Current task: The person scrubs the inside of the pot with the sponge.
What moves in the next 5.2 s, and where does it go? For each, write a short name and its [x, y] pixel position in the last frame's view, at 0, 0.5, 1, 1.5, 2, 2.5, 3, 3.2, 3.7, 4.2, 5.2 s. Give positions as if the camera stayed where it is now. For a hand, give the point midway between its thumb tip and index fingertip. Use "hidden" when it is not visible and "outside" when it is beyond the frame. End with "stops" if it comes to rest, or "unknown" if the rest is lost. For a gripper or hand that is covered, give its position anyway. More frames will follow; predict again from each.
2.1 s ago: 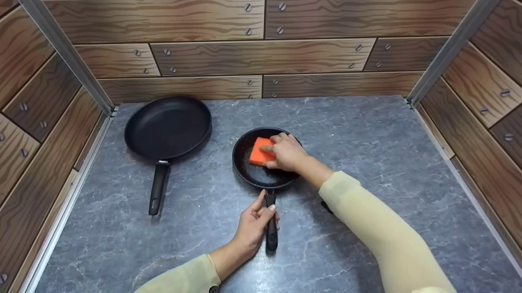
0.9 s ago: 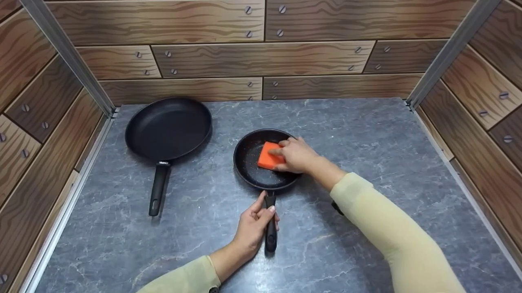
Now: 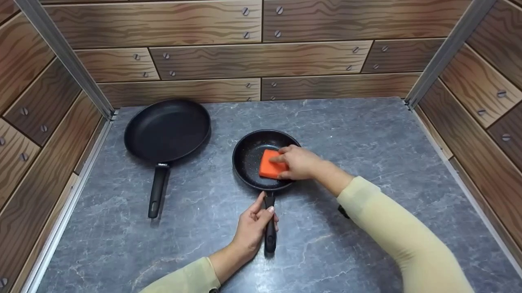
orange sponge: [272, 164] [271, 169] [266, 171] [261, 170] [256, 166] [253, 162] [257, 157] [259, 156] [265, 154] [268, 157] [298, 152]
right hand: [281, 172] [279, 176] [275, 178] [269, 178] [263, 174] [261, 170] [264, 165] [267, 164] [273, 162] [276, 165] [304, 159]

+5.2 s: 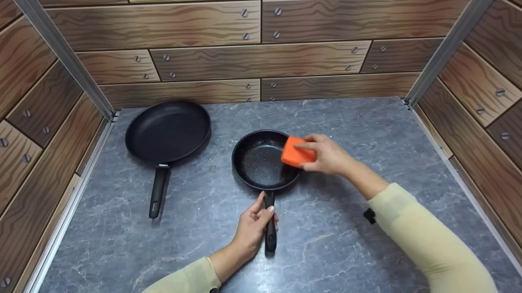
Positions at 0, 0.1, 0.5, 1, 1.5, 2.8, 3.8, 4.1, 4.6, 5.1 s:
orange sponge: [298, 152] [303, 152] [322, 154] [337, 159] [338, 163] [342, 168] stops
small speckled black frying pan: [267, 163] [268, 163] [268, 163] [267, 162] [268, 162] [268, 164] [268, 163] [274, 157] [287, 144] [299, 133]
left hand: [276, 201] [276, 201] [276, 202] [277, 202] [277, 202] [250, 187] [260, 196] [266, 190] [281, 173] [294, 161]
right hand: [304, 159] [309, 159] [327, 161] [342, 166] [343, 169] [314, 178] [301, 196] [307, 188] [319, 171] [331, 156]

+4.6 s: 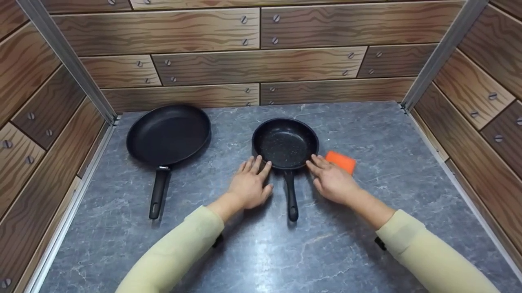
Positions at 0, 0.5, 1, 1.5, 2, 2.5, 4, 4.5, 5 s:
small speckled black frying pan: [285, 146] [297, 136] [302, 128] stops
left hand: [279, 176] [293, 163] [299, 155] unknown
right hand: [317, 173] [329, 158] [333, 149] [334, 147] [332, 145] [294, 141] [203, 163] [206, 164] [211, 164]

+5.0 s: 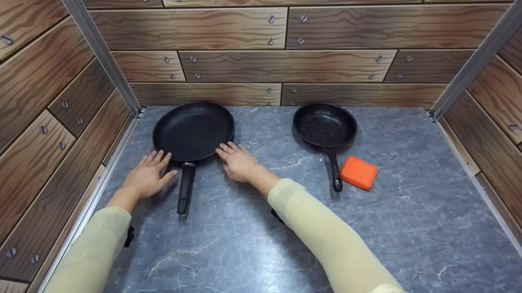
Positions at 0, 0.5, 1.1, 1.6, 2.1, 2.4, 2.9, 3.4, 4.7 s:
large black frying pan: [194, 134] [201, 137] [215, 142] [225, 147] [234, 153] [242, 158] [251, 164] [255, 166] [255, 167]
right hand: [229, 161] [238, 164] [253, 170] [266, 176] [277, 182] [285, 187] [296, 194] [300, 199] [315, 181]

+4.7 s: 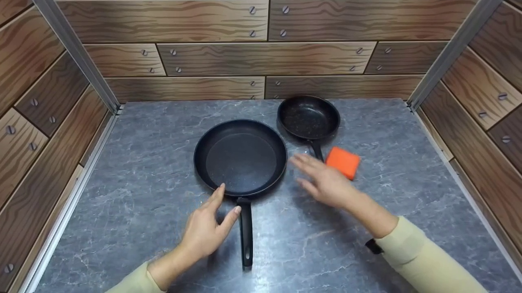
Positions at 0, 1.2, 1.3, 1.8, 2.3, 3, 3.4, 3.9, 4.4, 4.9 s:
orange sponge: [343, 163] [341, 163] [341, 162] [341, 162] [340, 163] [344, 141] [312, 139] [280, 153] [275, 162] [273, 165]
left hand: [240, 198] [248, 207] stops
right hand: [301, 173] [345, 162] [345, 163] [344, 167] [345, 168] [348, 149] [319, 149] [287, 162] [282, 170] [279, 172]

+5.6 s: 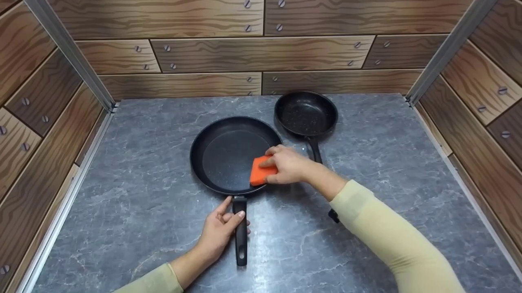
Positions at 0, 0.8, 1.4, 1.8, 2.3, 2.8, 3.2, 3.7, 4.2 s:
orange sponge: [263, 170] [256, 177] [246, 181] [241, 182] [230, 183] [220, 182] [217, 180] [212, 175] [210, 172]
right hand: [270, 176] [264, 181] [256, 184] [251, 185] [240, 186] [231, 186] [226, 185] [223, 181] [220, 178]

